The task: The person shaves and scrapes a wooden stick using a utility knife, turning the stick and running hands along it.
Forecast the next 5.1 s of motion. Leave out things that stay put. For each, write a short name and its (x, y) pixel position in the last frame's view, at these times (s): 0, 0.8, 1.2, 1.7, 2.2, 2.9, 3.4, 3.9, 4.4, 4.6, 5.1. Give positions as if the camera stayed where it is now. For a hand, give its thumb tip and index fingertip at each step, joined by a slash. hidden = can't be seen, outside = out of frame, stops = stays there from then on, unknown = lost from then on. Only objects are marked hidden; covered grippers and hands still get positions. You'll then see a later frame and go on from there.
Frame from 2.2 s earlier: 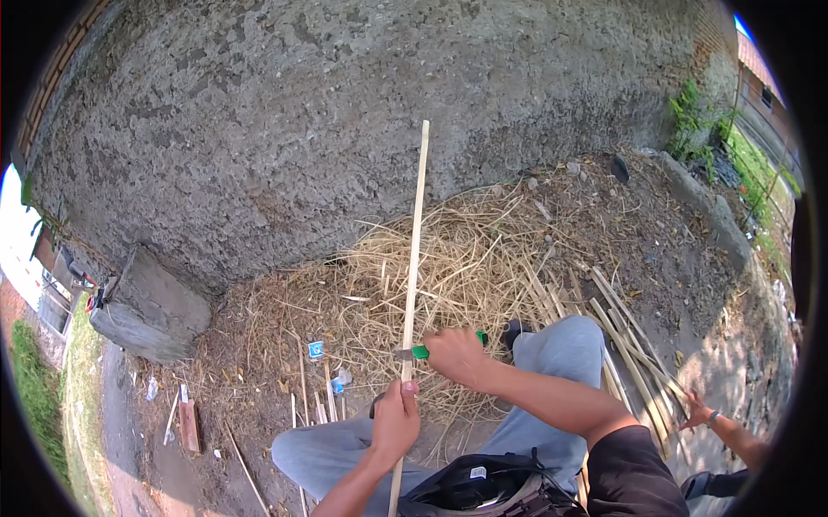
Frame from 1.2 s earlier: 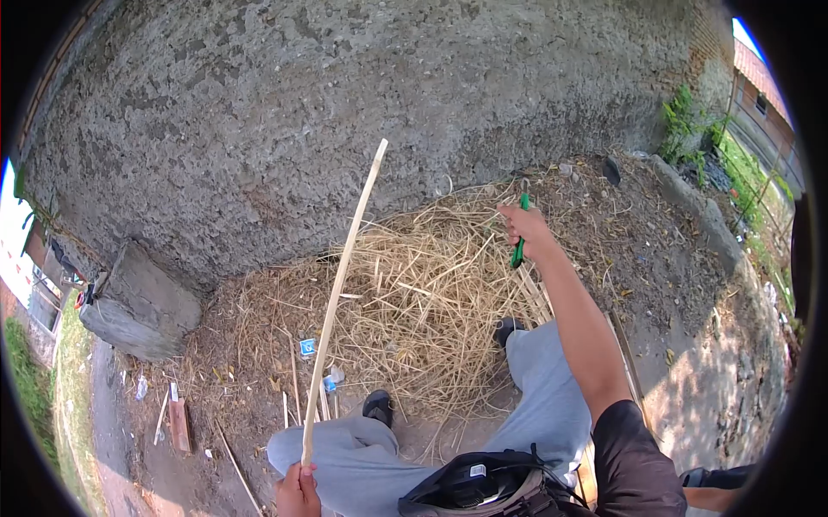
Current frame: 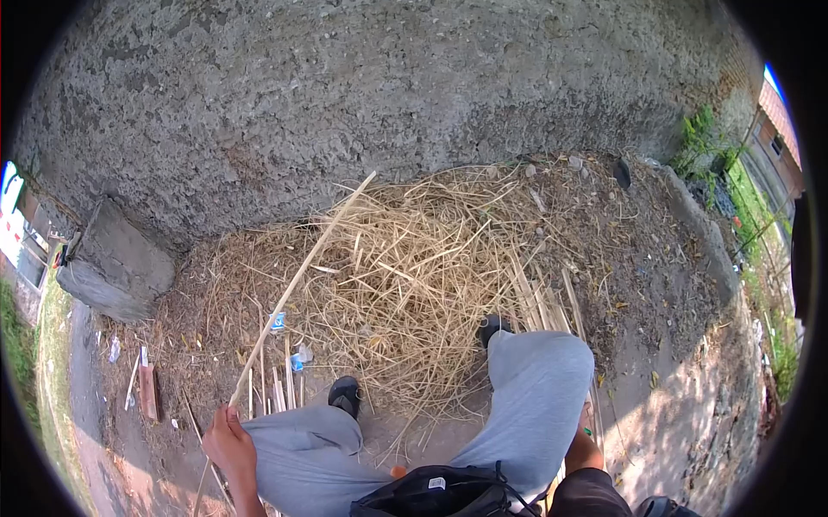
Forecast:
long pale wooden stick: (267, 330) (260, 336) (262, 345) (279, 290) (386, 294) (386, 294) (404, 299) (393, 305) (393, 294) (393, 292) (367, 296)
green utility knife: (586, 430) (587, 445) (592, 402) (626, 268) (470, 281) (471, 288) (458, 301) (439, 309) (465, 290) (473, 289) (460, 255)
flat bamboo strip: hidden (594, 421) (594, 372) (616, 405) stops
left hand: (228, 411)/(231, 417) (228, 412)/(228, 413) (232, 410)/(232, 413) (228, 354)/(230, 360) (327, 337)/(312, 333) (328, 332)/(311, 317) (368, 335)/(358, 321) (344, 322)/(344, 319) (330, 331)/(312, 310) (323, 328)/(319, 316) (317, 339)/(326, 361)
right hand: (571, 405)/(579, 403) (582, 449)/(588, 444) (582, 410)/(593, 401) (594, 240)/(594, 266) (449, 246)/(446, 254) (444, 252)/(443, 262) (425, 272)/(430, 281) (406, 285)/(409, 290) (439, 258)/(438, 267) (450, 251)/(446, 267) (444, 264)/(454, 250)

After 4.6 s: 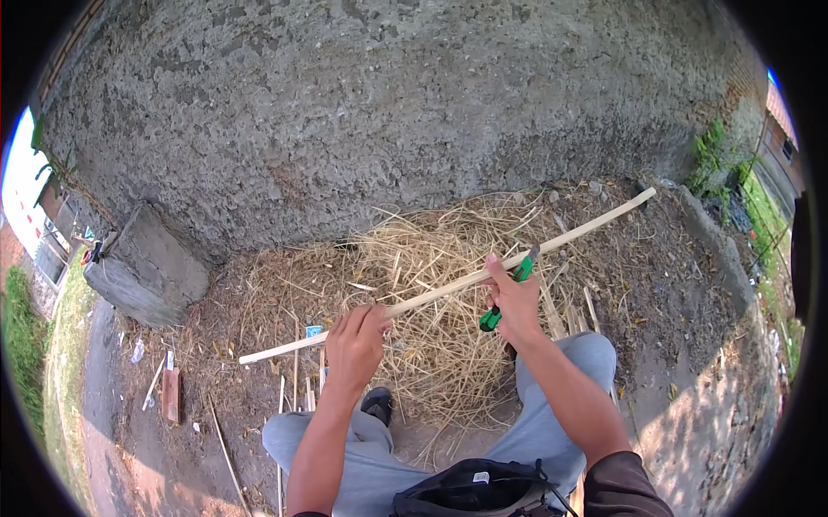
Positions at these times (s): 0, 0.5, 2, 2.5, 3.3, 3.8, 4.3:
long pale wooden stick: (446, 290) (426, 291) (428, 296) (424, 298) (420, 319) (427, 306) (421, 303)
green utility knife: (511, 288) (501, 260) (456, 337) (459, 324) (448, 359) (459, 343) (455, 340)
left hand: (384, 321)/(381, 309) (383, 326)/(387, 348) (413, 364)/(397, 361) (413, 361)/(397, 358) (401, 385)/(388, 385) (411, 364)/(402, 372) (411, 365)/(402, 374)
right hand: (493, 257)/(489, 271) (488, 266)/(496, 256) (433, 347)/(439, 336) (444, 315)/(450, 308) (431, 361)/(438, 355) (435, 352)/(440, 343) (428, 348)/(434, 339)

